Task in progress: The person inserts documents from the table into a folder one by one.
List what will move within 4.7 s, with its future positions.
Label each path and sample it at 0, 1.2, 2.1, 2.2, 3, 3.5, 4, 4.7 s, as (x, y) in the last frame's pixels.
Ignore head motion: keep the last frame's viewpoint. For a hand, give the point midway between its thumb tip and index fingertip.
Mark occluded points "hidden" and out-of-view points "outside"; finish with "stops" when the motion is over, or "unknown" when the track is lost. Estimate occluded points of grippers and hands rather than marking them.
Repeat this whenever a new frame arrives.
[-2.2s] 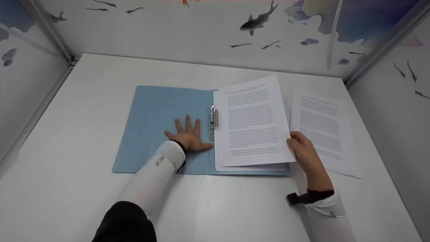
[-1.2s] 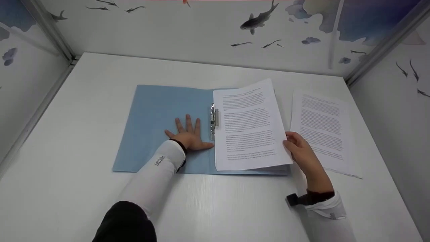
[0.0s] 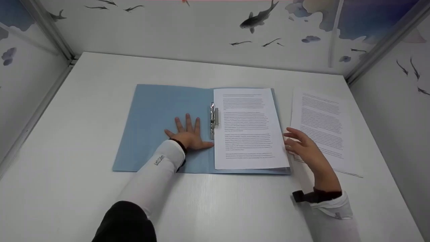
printed white paper sheet: (324, 129) (324, 129) (324, 129) (324, 129) (324, 127) (324, 127) (326, 127) (334, 123)
right hand: (288, 134) (353, 146) (350, 164) (351, 164) (356, 162) (356, 159) (361, 156) (375, 149)

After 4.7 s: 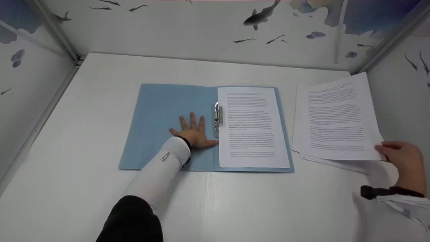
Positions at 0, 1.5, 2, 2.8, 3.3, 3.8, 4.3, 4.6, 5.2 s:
printed white paper sheet: (338, 121) (270, 103) (262, 115) (256, 121) (255, 122) (254, 123) stops
right hand: (381, 147) (306, 139) (299, 144) (293, 145) stops

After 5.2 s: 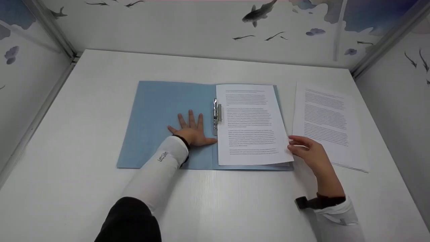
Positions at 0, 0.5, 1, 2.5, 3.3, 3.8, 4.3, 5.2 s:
printed white paper sheet: (327, 122) (327, 122) (327, 122) (327, 122) (327, 124) (332, 125) (333, 117) (336, 100)
right hand: (291, 142) (295, 140) (321, 132) (357, 146) (358, 146) (368, 145) unknown

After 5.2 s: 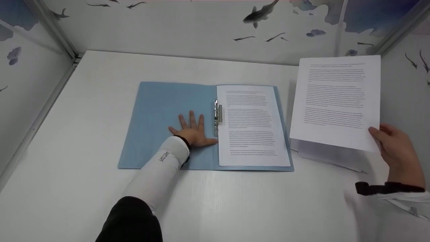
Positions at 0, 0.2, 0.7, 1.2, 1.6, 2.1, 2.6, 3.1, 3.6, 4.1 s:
printed white paper sheet: (336, 102) (330, 100) (305, 100) (281, 109) (268, 121) (258, 123) (254, 122) (253, 123) stops
right hand: (372, 124) (366, 123) (340, 122) (319, 126) (302, 132) (292, 133) (287, 132) stops

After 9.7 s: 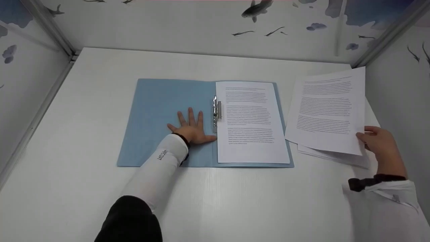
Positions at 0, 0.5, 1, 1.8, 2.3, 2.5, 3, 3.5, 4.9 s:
printed white paper sheet: (327, 112) (335, 94) (329, 80) (282, 97) (264, 113) (260, 116) (254, 117) stops
right hand: (363, 131) (369, 121) (360, 111) (319, 120) (299, 129) (295, 130) (289, 130) stops

